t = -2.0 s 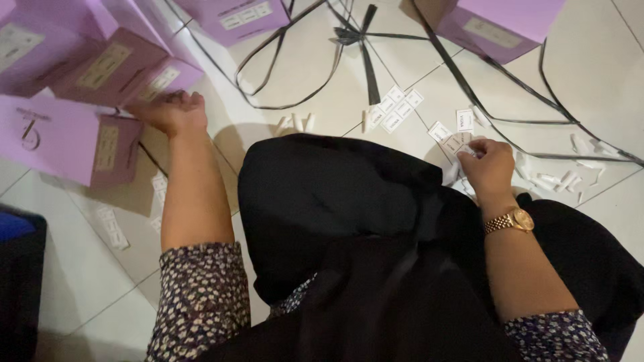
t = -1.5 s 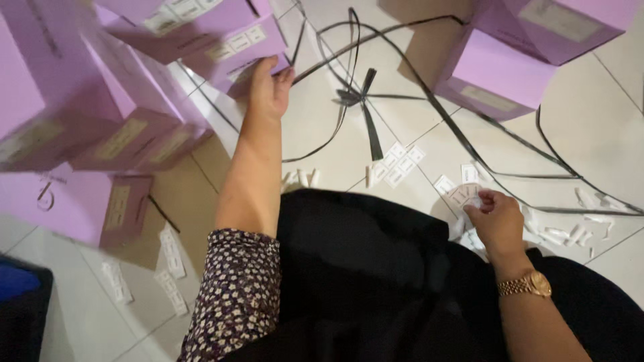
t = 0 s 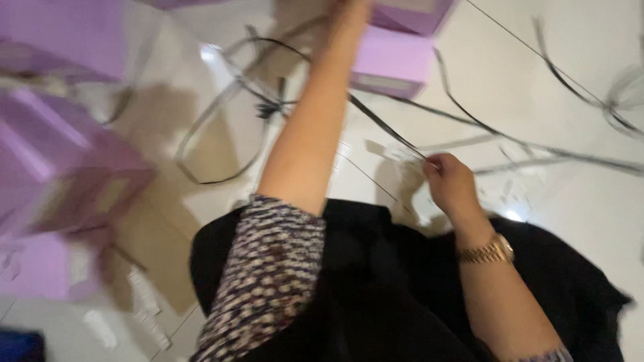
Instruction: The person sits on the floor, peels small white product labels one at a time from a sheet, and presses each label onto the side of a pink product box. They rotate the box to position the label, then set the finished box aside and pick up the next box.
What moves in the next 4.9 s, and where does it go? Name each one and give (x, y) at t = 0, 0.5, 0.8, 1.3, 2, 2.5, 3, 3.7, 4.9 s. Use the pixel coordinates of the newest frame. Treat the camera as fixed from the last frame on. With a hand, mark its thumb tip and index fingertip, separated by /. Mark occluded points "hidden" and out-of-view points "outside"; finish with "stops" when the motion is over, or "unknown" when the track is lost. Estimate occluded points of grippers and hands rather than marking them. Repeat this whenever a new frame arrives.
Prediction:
pink product box: (408, 14) (382, 18) (399, 46) (477, 167) (467, 174) (464, 178) (471, 180) (553, 244) (524, 168)
white product label: (390, 171) (406, 176) hidden hidden hidden hidden hidden (386, 227) (365, 167)
left hand: outside (325, 21)/(315, 15) (299, 141)/(307, 133) (367, 235)/(365, 181) (371, 235)/(366, 182) (364, 241)/(366, 183) (368, 248)/(366, 186) outside/(457, 318) (394, 214)/(381, 172)
right hand: (426, 164)/(429, 158) (424, 159)/(432, 152) (444, 148)/(436, 145) (506, 135)/(496, 130) (513, 150)/(501, 144) (508, 142)/(497, 136) (510, 124)/(496, 117) (578, 172)/(556, 158) outside/(604, 183)

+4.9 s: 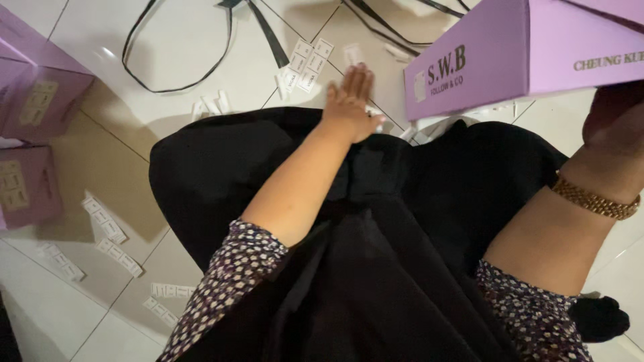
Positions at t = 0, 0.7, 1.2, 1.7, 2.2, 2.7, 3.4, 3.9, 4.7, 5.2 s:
pink product box: (523, 55) (474, 13) (448, 24) (408, 41) (498, 7) stops
white product label: (354, 58) hidden hidden hidden (369, 86) (410, 77) (445, 100) (448, 116) (397, 118) (387, 124)
left hand: (383, 116)/(370, 70) (252, 84)/(214, 43) (74, 177)/(26, 172) (54, 142)/(28, 132) (351, 76)/(348, 46) (382, 77)/(374, 70) (348, 125)/(363, 113) (366, 133)/(377, 131) (375, 135)/(383, 132) (378, 136)/(378, 121)
right hand: outside/(622, 32) (541, 46)/outside unknown

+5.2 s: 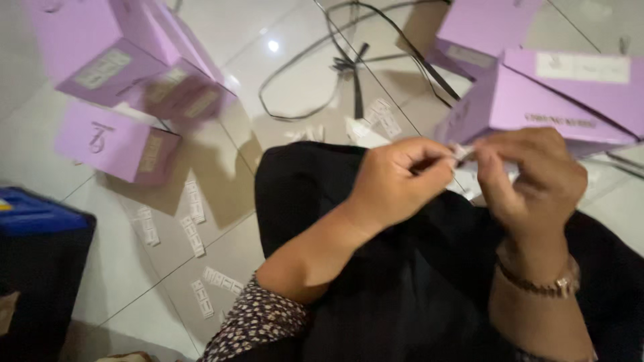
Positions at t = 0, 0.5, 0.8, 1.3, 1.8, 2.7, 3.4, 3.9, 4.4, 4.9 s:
pink product box: (548, 101) (548, 101) (548, 101) (548, 101) (548, 101) (548, 101) (530, 152) (530, 164) stops
white product label: (461, 153) outside (628, 130) (473, 131) (461, 140) (595, 47) (550, 128) (549, 135) stops
curled white label backing paper: hidden hidden (414, 191) hidden hidden (439, 131) hidden hidden hidden hidden
left hand: (450, 165)/(451, 157) (384, 157)/(376, 151) (407, 179)/(398, 165) (439, 157)/(446, 142) (421, 149)/(427, 141) (550, 39)/(532, 36) (514, 118)/(496, 122) (513, 125)/(490, 129) stops
right hand: (482, 149)/(486, 151) outside outside (449, 163)/(458, 158) (494, 134)/(519, 124) outside (610, 121)/(618, 130) (601, 133)/(604, 145) (603, 126)/(614, 122) (600, 128)/(608, 139)

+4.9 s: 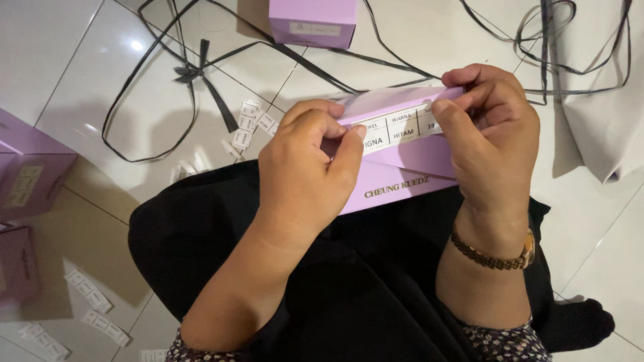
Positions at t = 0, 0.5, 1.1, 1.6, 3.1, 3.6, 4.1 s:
pink product box: (401, 153) (396, 153) (394, 150) (399, 157) (152, 194) outside outside
white product label: (399, 127) (396, 127) (394, 126) (394, 132) (43, 177) hidden hidden
left hand: (359, 132)/(340, 138) (357, 131)/(337, 139) (358, 131)/(335, 137) (372, 148)/(335, 140) (173, 264)/outside unknown
right hand: (442, 105)/(451, 116) (435, 104)/(445, 113) (446, 104)/(465, 100) (416, 115)/(457, 88) unknown

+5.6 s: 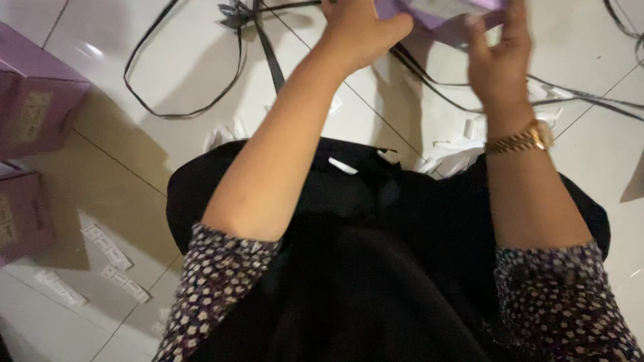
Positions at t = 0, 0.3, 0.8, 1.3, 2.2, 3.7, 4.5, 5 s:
pink product box: (443, 15) (542, 96) (504, 95) (491, 91) (514, 114) (536, 96) stops
white product label: (325, 97) (325, 97) hidden hidden (337, 106) (423, 239) (403, 244) (411, 240)
right hand: (471, 27)/outside (576, 158)/(577, 138) (586, 151)/(577, 145) (584, 136)/(570, 126) (605, 148)/(641, 121) (433, 266)/(461, 279) (419, 267)/(433, 271) (420, 262)/(434, 262)

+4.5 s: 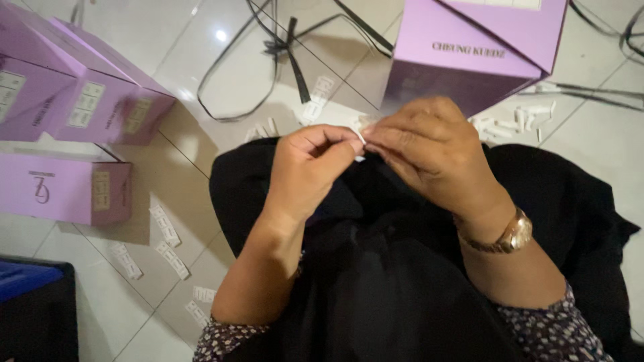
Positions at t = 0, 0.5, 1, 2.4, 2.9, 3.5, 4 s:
white product label: (359, 136) (365, 130) (375, 131) (371, 139) (380, 131) (383, 126) (395, 122)
left hand: (354, 145)/(359, 142) (359, 140)/(364, 138) (374, 138)/(378, 136) (369, 146)/(371, 143) (378, 140)/(377, 134) (376, 144)/(375, 138) (372, 130)/(371, 132)
right hand: (370, 149)/(370, 135) (372, 148)/(373, 132) (388, 141)/(385, 130) (379, 146)/(375, 134) (386, 133)/(385, 123) (395, 120)/(401, 121) (425, 99)/(428, 106)

